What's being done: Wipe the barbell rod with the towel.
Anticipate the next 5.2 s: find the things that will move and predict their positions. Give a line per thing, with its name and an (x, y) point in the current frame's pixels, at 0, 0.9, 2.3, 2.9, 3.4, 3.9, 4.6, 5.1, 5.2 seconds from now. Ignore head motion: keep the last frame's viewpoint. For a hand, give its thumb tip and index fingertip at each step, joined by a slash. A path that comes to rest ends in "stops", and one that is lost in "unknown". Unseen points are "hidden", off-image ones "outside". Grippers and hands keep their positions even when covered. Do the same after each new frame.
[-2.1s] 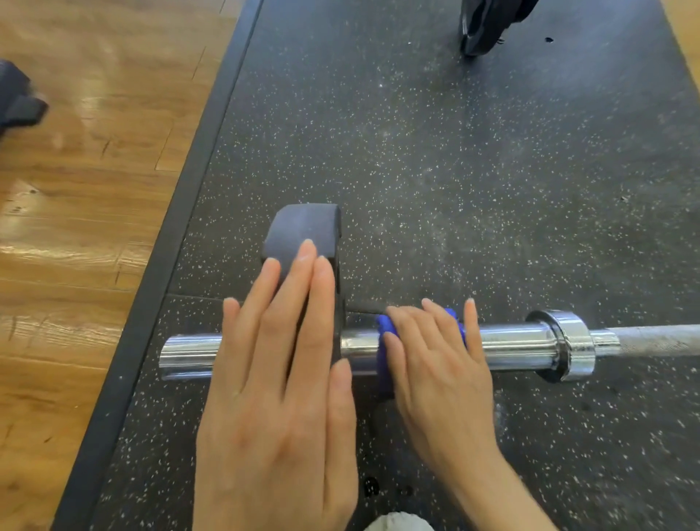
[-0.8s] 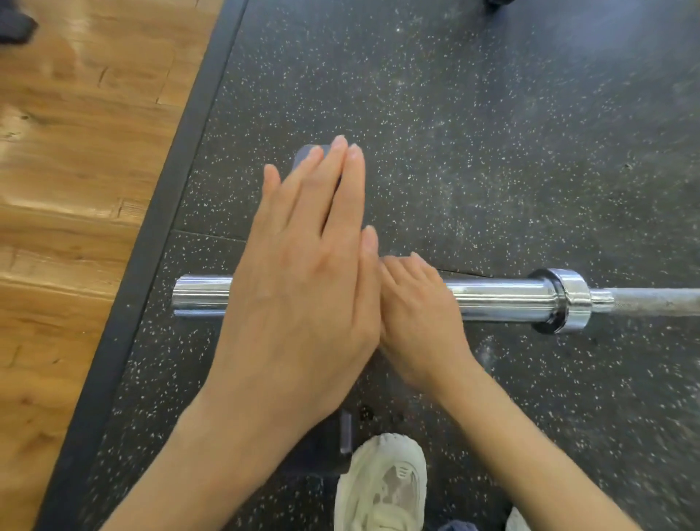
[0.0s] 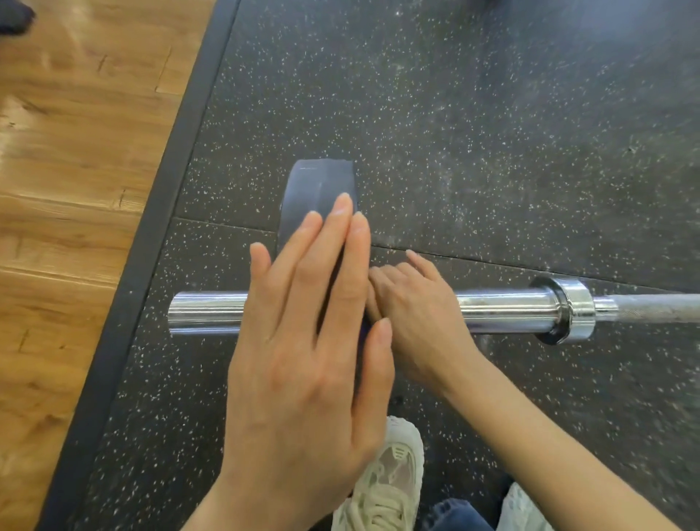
blue towel: (374, 315) (405, 229) (417, 135) (392, 104) (434, 106) (436, 100) (413, 121) (382, 148) (373, 144)
steel barbell with a single black plate: (377, 312) (374, 246) (372, 133) (368, 107) (377, 105) (394, 117) (366, 158) stops
left hand: (375, 303)/(354, 210) (379, 216)/(358, 129) outside outside outside outside (262, 115)/(244, 67) (231, 187)/(197, 134) (223, 188)/(189, 138)
right hand: (373, 282)/(376, 305) (385, 235)/(382, 204) (397, 145)/(419, 93) (386, 124)/(388, 60) (417, 120)/(431, 65) (421, 94)/(425, 61) (398, 111)/(382, 57) (373, 136)/(337, 82) (363, 130)/(327, 72)

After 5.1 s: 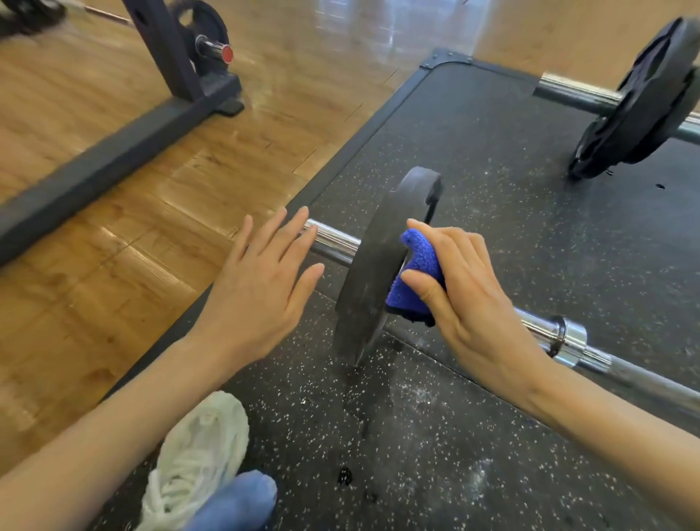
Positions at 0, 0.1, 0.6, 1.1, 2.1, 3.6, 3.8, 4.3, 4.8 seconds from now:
blue towel: (418, 276) (412, 272) (369, 229) (301, 223) (349, 236) (371, 220) (373, 217) (382, 208) (376, 205)
steel barbell with a single black plate: (410, 279) (410, 279) (410, 279) (410, 279) (417, 263) (425, 239) (426, 235) (435, 224) (435, 224)
left hand: (318, 264)/(311, 224) (313, 263)/(306, 224) (306, 231)/(311, 206) (297, 208)/(319, 205) (301, 258)/(320, 223) (327, 228)/(340, 194) (331, 221)/(344, 186) (339, 206)/(355, 175) (337, 217)/(352, 182)
right hand: (412, 268)/(405, 228) (406, 264)/(400, 222) (358, 222)/(371, 183) (293, 222)/(321, 201) (338, 234)/(356, 226) (354, 223)/(374, 207) (359, 218)/(376, 200) (370, 214)/(388, 193) (363, 216)/(380, 192)

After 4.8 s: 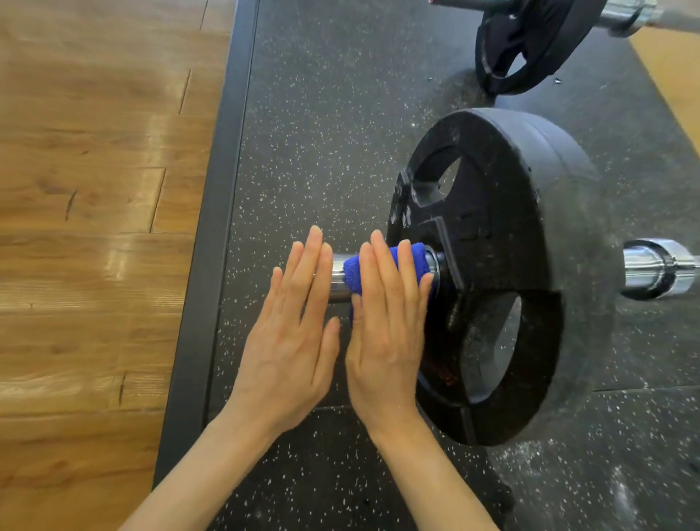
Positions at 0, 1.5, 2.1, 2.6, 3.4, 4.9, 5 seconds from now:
blue towel: (384, 268) (383, 188) (380, 187) (367, 143) (378, 202) (398, 341) (402, 358)
steel barbell with a single black plate: (514, 272) (488, 188) (485, 171) (481, 154) (493, 208) (544, 371) (544, 381)
left hand: (326, 315)/(320, 245) (329, 205)/(328, 147) (328, 176)/(327, 126) (323, 155)/(332, 122) (320, 223)/(326, 175) (326, 413)/(323, 338) (322, 410)/(319, 335)
right hand: (369, 292)/(381, 245) (361, 202)/(392, 160) (356, 208)/(376, 169) (354, 153)/(354, 123) (367, 224)/(370, 182) (378, 354)/(365, 325) (379, 380)/(377, 328)

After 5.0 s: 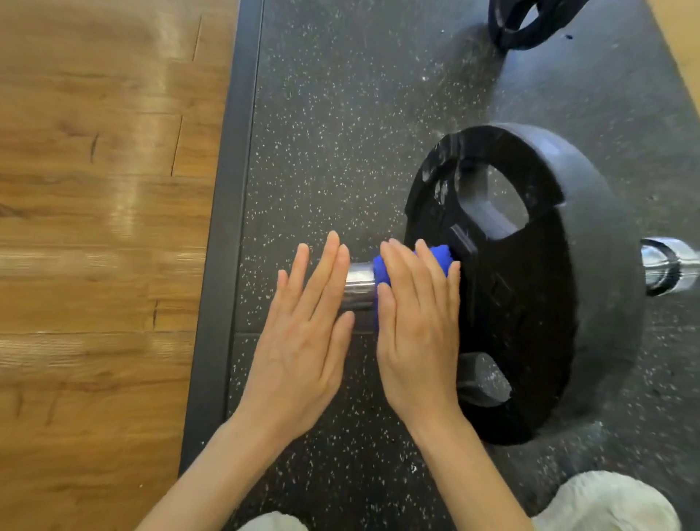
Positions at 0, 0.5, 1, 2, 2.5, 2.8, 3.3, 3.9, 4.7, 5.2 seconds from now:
blue towel: (411, 269) (416, 301) (400, 304) (368, 312) (365, 271) (356, 255) (335, 229) (348, 198) (364, 166) (344, 179)
steel barbell with a single black plate: (530, 277) (541, 300) (553, 337) (512, 313) (505, 270) (497, 249) (490, 234) (485, 195) (488, 171) (491, 175)
left hand: (343, 309)/(341, 248) (340, 336)/(347, 280) (348, 384)/(347, 322) (339, 375)/(326, 310) (343, 336)/(329, 279) (336, 309)/(325, 257) (322, 284)/(321, 234) (319, 245)/(318, 201) (298, 212)/(298, 177) (296, 214)/(296, 182)
right hand: (392, 285)/(389, 247) (396, 313)/(389, 283) (395, 316)/(390, 344) (353, 330)/(346, 287) (352, 285)/(343, 249) (349, 277)/(334, 234) (324, 228)/(320, 206) (337, 222)/(333, 179) (346, 172)/(352, 139) (337, 165)/(327, 176)

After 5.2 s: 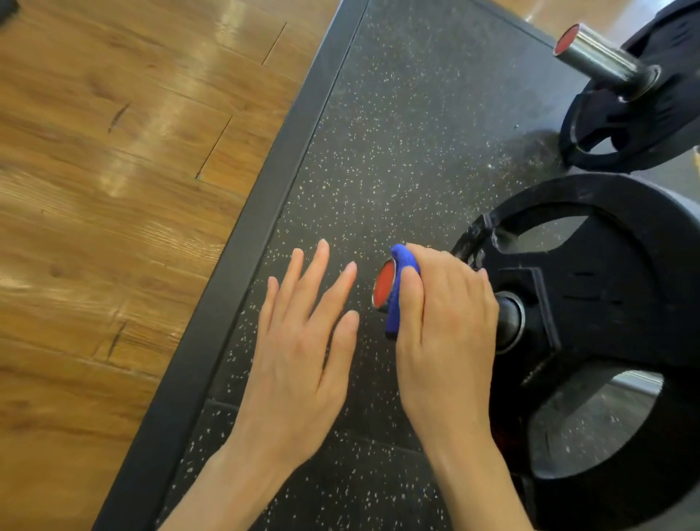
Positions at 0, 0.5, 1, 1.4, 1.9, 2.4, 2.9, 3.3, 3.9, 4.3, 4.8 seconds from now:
blue towel: (416, 282) (413, 348) (394, 430) (410, 492) outside outside outside outside outside hidden hidden
steel barbell with a single black plate: (596, 345) (586, 389) (589, 455) (587, 497) outside outside outside outside stops
left hand: (347, 308)/(352, 260) (365, 402)/(377, 332) (340, 514)/(359, 426) (287, 497)/(309, 413) outside/(339, 494) outside/(313, 503) outside/(292, 487) outside/(359, 481) outside/(406, 462) unknown
right hand: (418, 269)/(392, 264) (413, 339)/(394, 312) (397, 422)/(373, 385) (419, 470)/(379, 464) outside/(383, 527) outside outside outside outside unknown

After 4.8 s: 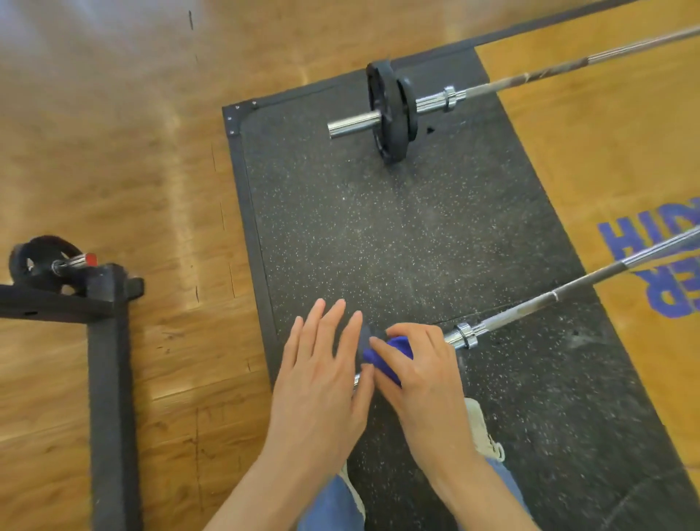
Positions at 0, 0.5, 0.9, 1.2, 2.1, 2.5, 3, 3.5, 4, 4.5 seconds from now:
blue towel: (390, 357) (613, 299) outside outside outside outside outside outside outside outside
left hand: (364, 365)/(350, 319) (535, 332)/(513, 271) (669, 263)/(638, 187) (651, 167)/(620, 94) outside outside outside outside outside (417, 55)/(399, 41)
right hand: (370, 369)/(377, 343) (581, 319)/(602, 281) outside outside outside outside outside outside outside outside/(421, 7)

